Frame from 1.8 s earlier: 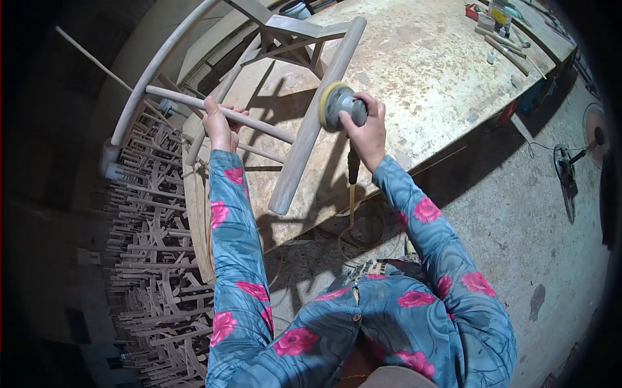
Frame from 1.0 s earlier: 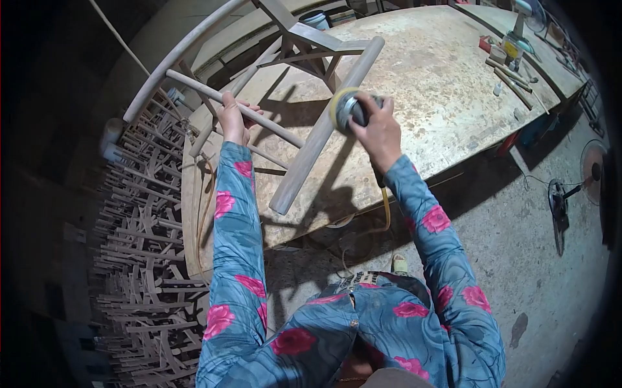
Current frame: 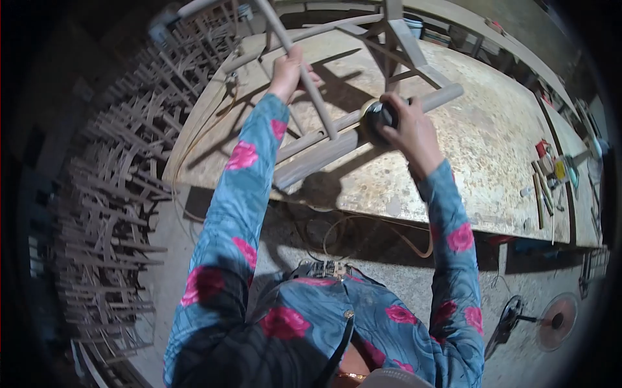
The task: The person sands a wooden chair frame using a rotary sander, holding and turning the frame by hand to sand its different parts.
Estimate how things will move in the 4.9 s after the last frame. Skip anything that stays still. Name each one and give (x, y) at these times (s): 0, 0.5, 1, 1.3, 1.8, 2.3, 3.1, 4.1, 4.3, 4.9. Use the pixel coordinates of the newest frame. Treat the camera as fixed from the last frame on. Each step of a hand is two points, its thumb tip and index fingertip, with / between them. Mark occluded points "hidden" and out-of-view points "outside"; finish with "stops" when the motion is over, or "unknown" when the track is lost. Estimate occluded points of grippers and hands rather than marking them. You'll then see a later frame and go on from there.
wooden chair frame: (335, 82) (333, 73) (331, 69) (329, 71) (328, 69) (326, 73) (363, 50) (356, 61) (355, 60) (352, 56)
rotary sander with yellow pad: (380, 120) (305, 171) (310, 178) (308, 179) (298, 178) (356, 150) (393, 108) (363, 126) (397, 123) (376, 130)
left hand: (297, 40)/(306, 66) (297, 37)/(309, 63) (296, 35)/(308, 59) (298, 35)/(309, 60) (299, 36)/(310, 60) (304, 43)/(315, 68) (285, 43)/(293, 71) (287, 41)/(298, 72) unknown
right hand: (385, 126)/(385, 100) (306, 190)/(301, 167) (308, 197)/(306, 185) (306, 199)/(302, 187) (303, 195)/(296, 171) (360, 158)/(367, 127) (396, 118)/(389, 97) (365, 128)/(349, 107) (399, 134)/(394, 105) (380, 142)/(372, 115)

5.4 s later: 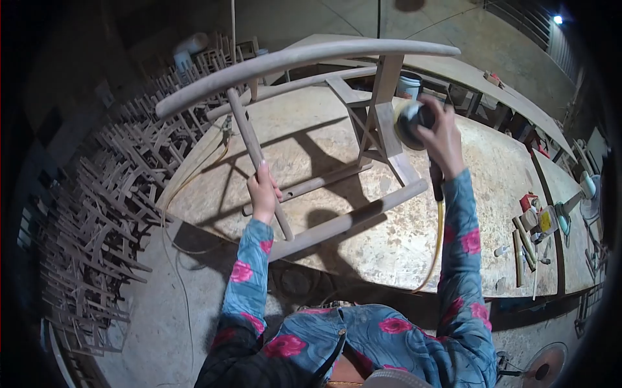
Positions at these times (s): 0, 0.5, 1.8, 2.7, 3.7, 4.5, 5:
wooden chair frame: (316, 141) (313, 145) (300, 132) (313, 144) (311, 129) (316, 123) (325, 116)
rotary sander with yellow pad: (416, 124) (282, 56) (158, 102) (335, 47) (311, 47) (359, 50) (408, 44)
left hand: (260, 160)/(271, 185) (264, 168)/(276, 192) (265, 156)/(277, 178) (266, 167)/(275, 188) (255, 160)/(269, 184) (255, 172)/(268, 191) (256, 172)/(268, 192)
right hand: (417, 125)/(421, 99) (287, 60)/(285, 29) (159, 112)/(146, 94) (336, 44)/(345, 20) (309, 60)/(309, 40) (354, 69)/(363, 40) (412, 41)/(422, 29)

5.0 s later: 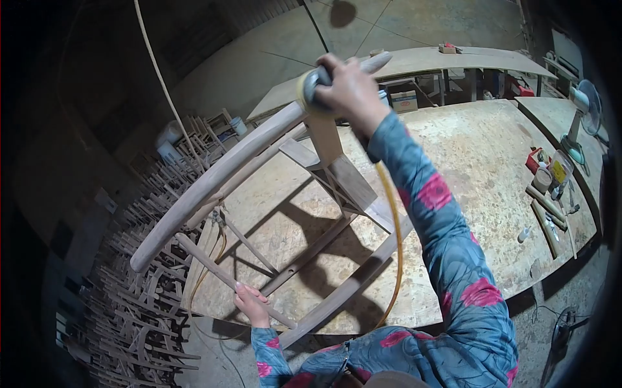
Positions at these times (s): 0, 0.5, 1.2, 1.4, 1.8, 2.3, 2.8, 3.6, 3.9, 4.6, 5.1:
wooden chair frame: (277, 204) (273, 211) (262, 224) (271, 221) (289, 206) (286, 205) (288, 204) (295, 202) (292, 203) (286, 214) (280, 219)
rotary sander with yellow pad: (316, 92) (325, 81) (260, 129) (206, 171) (385, 77) (338, 84) (328, 100) (359, 90) (388, 73) (348, 86) (219, 160)
left hand: (232, 283)/(252, 294) (234, 285)/(253, 294) (234, 279)/(254, 291) (235, 283)/(254, 293) (241, 296)/(261, 305) (236, 288)/(255, 299) (234, 290)/(255, 300) (239, 298)/(257, 305) (241, 299)/(260, 306) (238, 295)/(259, 302) (232, 272)/(252, 283)
right hand: (318, 86)/(323, 63) (314, 67)/(313, 50) (248, 113)/(247, 90) (217, 182)/(197, 152) (379, 57)/(387, 44) (337, 88)/(352, 66) (327, 110)/(338, 86) (355, 102)/(364, 77) (388, 72)/(403, 62) (347, 87)/(363, 66) (226, 173)/(207, 154)

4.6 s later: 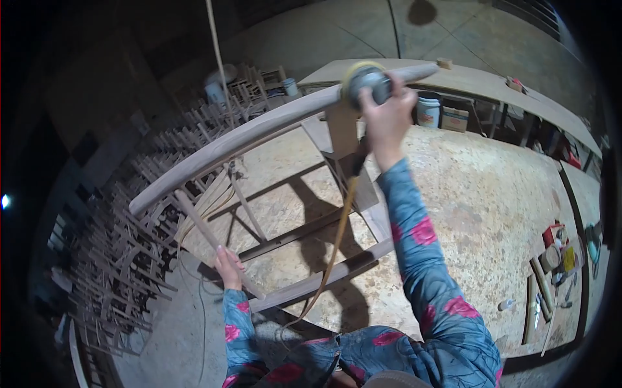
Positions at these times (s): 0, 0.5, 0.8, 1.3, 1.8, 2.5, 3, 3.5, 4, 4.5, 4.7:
wooden chair frame: (282, 189) (272, 193) (268, 194) (259, 198) (258, 204) (265, 195) stops
rotary sander with yellow pad: (367, 88) (223, 128) (213, 138) (191, 140) (146, 176) (216, 181) (183, 188) (189, 187) (183, 188) (200, 193) (187, 194)
left hand: (213, 247)/(230, 258) (215, 225)/(230, 240) (216, 221)/(231, 238) (221, 229)/(234, 244) (221, 229)/(234, 245) (217, 222)/(231, 238) (223, 236)/(235, 240) (217, 224)/(232, 240) (214, 226)/(231, 241) (211, 234)/(232, 246) (210, 233)/(232, 244)
right hand: (366, 89)/(389, 72) (227, 140)/(213, 120) (219, 149)/(203, 141) (180, 136)/(174, 113) (139, 178)/(128, 159) (225, 186)/(210, 161) (171, 209)/(162, 204) (194, 190)/(184, 168) (188, 197)/(176, 179) (199, 192)/(202, 169) (192, 196)/(187, 171)

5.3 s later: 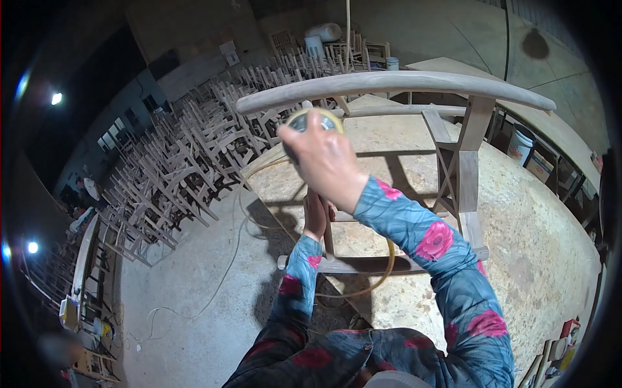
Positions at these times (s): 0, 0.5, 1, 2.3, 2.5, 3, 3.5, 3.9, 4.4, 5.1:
wooden chair frame: (391, 167) (391, 165) (387, 170) (386, 179) (386, 179) (392, 189) (389, 192) (370, 207) (359, 197) (366, 233)
rotary sander with yellow pad: (311, 134) (326, 135) (473, 185) (454, 177) (447, 214) (512, 262) (515, 291) (499, 290) (435, 286) hidden
left hand: (308, 182)/(331, 196) (305, 179)/(325, 192) (308, 176)/(324, 199) (311, 174)/(327, 198) (311, 175)/(328, 199) (319, 177)/(334, 203) (326, 182)/(343, 207) (290, 195)/(309, 227) (280, 160)/(294, 181) (263, 311)/(256, 314)
right hand: (301, 148)/(288, 130) (332, 143)/(336, 114) (475, 188)/(484, 169) (456, 180)/(463, 158) (454, 214)/(455, 185) (514, 268)/(526, 247) (516, 298)/(529, 279) (500, 299)/(510, 278) (437, 289)/(440, 269) (333, 274)/(337, 266)

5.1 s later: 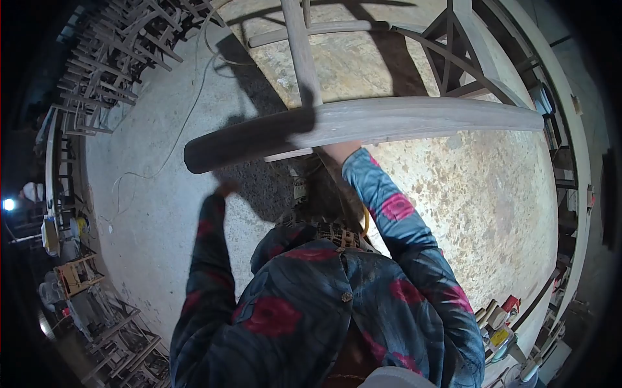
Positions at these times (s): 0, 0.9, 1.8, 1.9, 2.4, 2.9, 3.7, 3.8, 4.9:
wooden chair frame: (369, 87) (369, 87) (369, 87) (369, 87) (369, 87) (355, 104) (366, 95) (367, 88) (420, 113)
rotary sander with yellow pad: hidden hidden (362, 117) (339, 123) hidden hidden (335, 126) (334, 123) (329, 100)
left hand: (221, 170)/(213, 173) (248, 216)/(247, 215) (237, 198)/(239, 195) (241, 188)/(243, 186) (253, 153)/(254, 156) (256, 164)/(264, 159) (269, 143)/(273, 158) (282, 146)/(275, 157) (237, 216)/(237, 214)
right hand: (315, 129)/(320, 120) (353, 143)/(359, 127) (339, 130)/(351, 117) (328, 136)/(339, 124) (414, 114)/(427, 109) (287, 155)/(289, 147) (328, 142)/(335, 132) (381, 142)/(389, 136) (328, 95)/(335, 85)

